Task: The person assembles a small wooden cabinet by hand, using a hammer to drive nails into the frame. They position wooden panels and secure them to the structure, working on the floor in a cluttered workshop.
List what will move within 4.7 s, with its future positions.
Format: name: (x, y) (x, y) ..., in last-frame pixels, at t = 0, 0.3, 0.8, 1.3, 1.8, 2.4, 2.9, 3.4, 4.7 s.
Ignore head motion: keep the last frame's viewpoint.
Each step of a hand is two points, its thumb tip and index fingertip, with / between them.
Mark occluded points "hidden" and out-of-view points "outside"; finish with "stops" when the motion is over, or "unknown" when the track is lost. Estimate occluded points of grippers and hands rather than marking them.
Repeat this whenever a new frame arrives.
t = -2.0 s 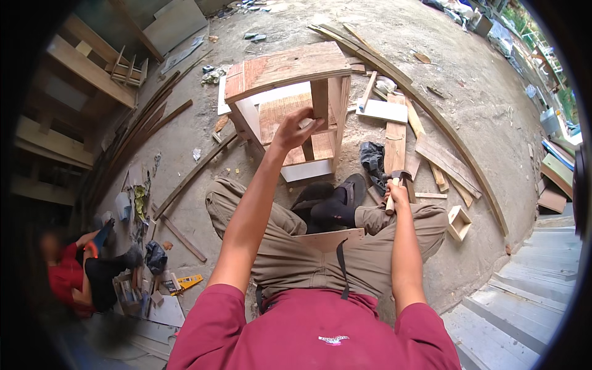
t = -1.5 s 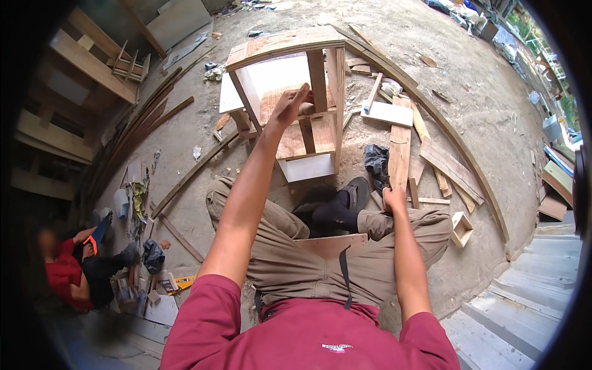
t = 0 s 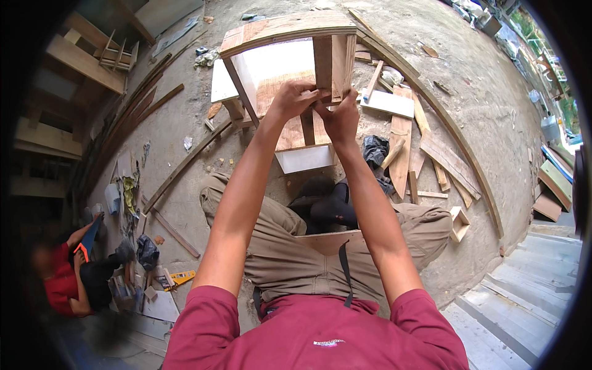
small wooden cabinet with white panels: (290, 88) (291, 89) (290, 89) (290, 89) (292, 91) (291, 89) (283, 88) (302, 88) (320, 90)
short wooden spacer stick: (307, 127) (307, 127) (307, 127) (307, 127) (307, 127) (312, 131) (310, 128) (324, 92) (310, 148)
left hand: (325, 94)/(324, 90) (325, 95)/(325, 91) (325, 94)/(323, 91) (315, 75)/(316, 87) (308, 76)/(318, 87) (265, 41)/(292, 13) (234, 52)/(256, 18) (207, 126)/(202, 112) (288, 146)/(275, 129)
right hand: (313, 102)/(344, 91) (314, 101)/(346, 88) (314, 100)/(344, 91) (323, 105)/(347, 88) (336, 127)/(331, 123) (337, 118)/(322, 113) (326, 126)/(323, 127) (374, 61)/(387, 52) (294, 126)/(270, 117)

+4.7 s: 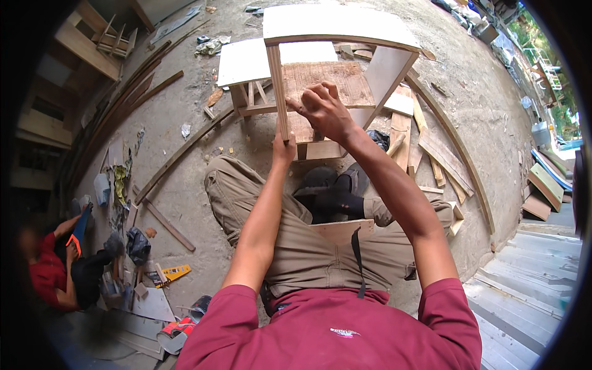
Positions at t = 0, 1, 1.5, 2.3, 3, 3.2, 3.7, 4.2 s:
small wooden cabinet with white panels: (333, 79) (310, 89) (322, 82) stops
black plastic bag: (378, 141) (378, 141) (378, 141) (373, 142) (370, 142) (373, 142) (373, 152) (373, 152)
left hand: (292, 134)/(279, 117) (291, 163)/(277, 154) (340, 175)/(339, 172) (335, 190)/(338, 185) (329, 184)/(330, 180) (326, 180)/(325, 176) (333, 174)/(333, 174) (357, 151)/(355, 150)
right hand: (308, 110)/(285, 99) (384, 178)/(387, 178) (380, 162)/(384, 157) (369, 148)/(370, 147) (365, 147)/(365, 146) (367, 147)/(366, 148) (374, 149)/(375, 153) (363, 151)/(356, 156)

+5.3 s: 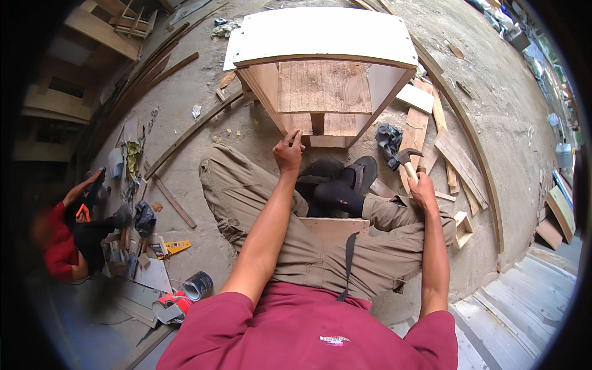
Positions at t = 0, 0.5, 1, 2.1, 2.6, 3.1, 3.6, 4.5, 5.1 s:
small wooden cabinet with white panels: (322, 76) (324, 78) (318, 78) (325, 78) (339, 78) (337, 78) (340, 83) (338, 71) (339, 74)
claw hammer with wooden handle: (411, 170) (371, 186) (401, 174) (322, 171) (309, 150) (308, 148) (307, 148) (310, 140) (311, 145)
right hand: (407, 179)/(415, 178) (367, 195)/(374, 192) (395, 180)/(405, 177) (321, 182)/(331, 171) (312, 166)/(320, 152) (312, 163)/(319, 148) (311, 164)/(317, 149) (316, 160)/(321, 143) (315, 163)/(322, 146)

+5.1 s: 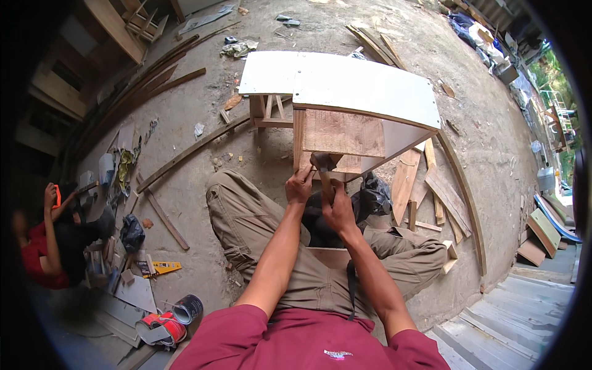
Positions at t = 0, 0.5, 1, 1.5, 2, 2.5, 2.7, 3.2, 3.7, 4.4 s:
left hand: (312, 172)/(310, 165) (313, 171)/(311, 166) (314, 172)/(312, 167) (313, 172)/(310, 165) (314, 168)/(311, 166) (315, 168)/(311, 169) (315, 169)/(312, 168) (315, 173)/(309, 164) (304, 172)/(301, 166) (334, 78)/(340, 47)

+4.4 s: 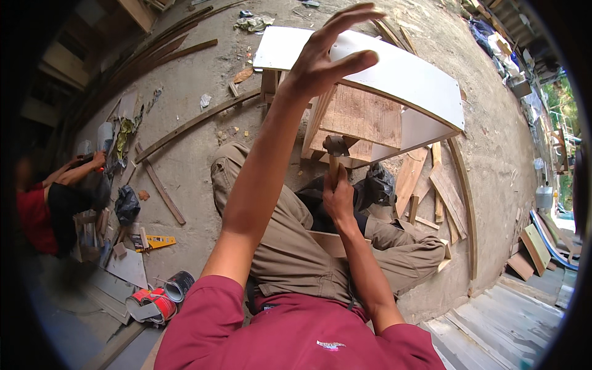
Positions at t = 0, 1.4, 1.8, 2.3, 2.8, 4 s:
claw hammer with wooden handle: (334, 164) (334, 166) (336, 162) (337, 164) (334, 162) (352, 202)
left hand: (371, 61)/(378, 31) (351, 66)/(372, 72) (351, 66)/(370, 73) (351, 66)/(370, 72) (346, 66)/(367, 74) (302, 150)/(306, 142)
right hand: (328, 175)/(338, 163) (329, 179)/(341, 166) (329, 175)/(338, 165) (332, 176)/(342, 165) (331, 176)/(339, 170) (345, 210)/(350, 212)

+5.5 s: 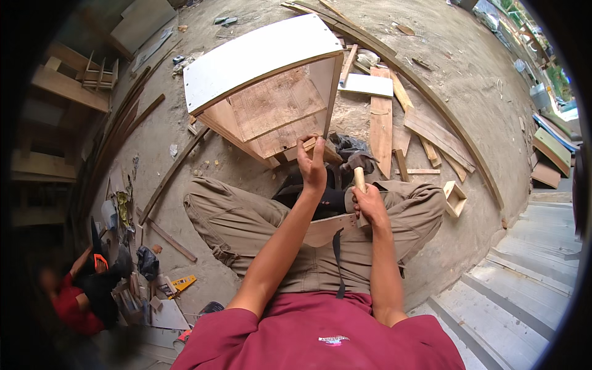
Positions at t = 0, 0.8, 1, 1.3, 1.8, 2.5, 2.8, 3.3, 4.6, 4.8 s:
small wooden cabinet with white panels: (266, 92) (266, 92) (266, 92) (263, 94) (270, 91) (268, 94) (263, 96) (284, 87) (282, 91) (287, 90)
claw hammer with wooden handle: (360, 181) (297, 170) (293, 163) (285, 162) (280, 166) (284, 163) (296, 153) (305, 156) stops
short wooden spacer stick: (298, 151) (360, 129) stops
left hand: (320, 139)/(316, 134) (156, 157)/(161, 148) (159, 76)/(163, 52) (255, 40)/(231, 36) (254, 41)/(230, 54) (241, 38)/(221, 58) (229, 28)/(218, 44) (274, 166)/(269, 161) (288, 162)/(276, 146) (285, 161)/(278, 146)
right hand: (353, 186)/(355, 193) (297, 177)/(294, 185) (289, 170)/(290, 177) (284, 168)/(284, 174) (275, 169)/(279, 178) (277, 166)/(280, 176) (289, 160)/(295, 164) (300, 163)/(302, 171) stops

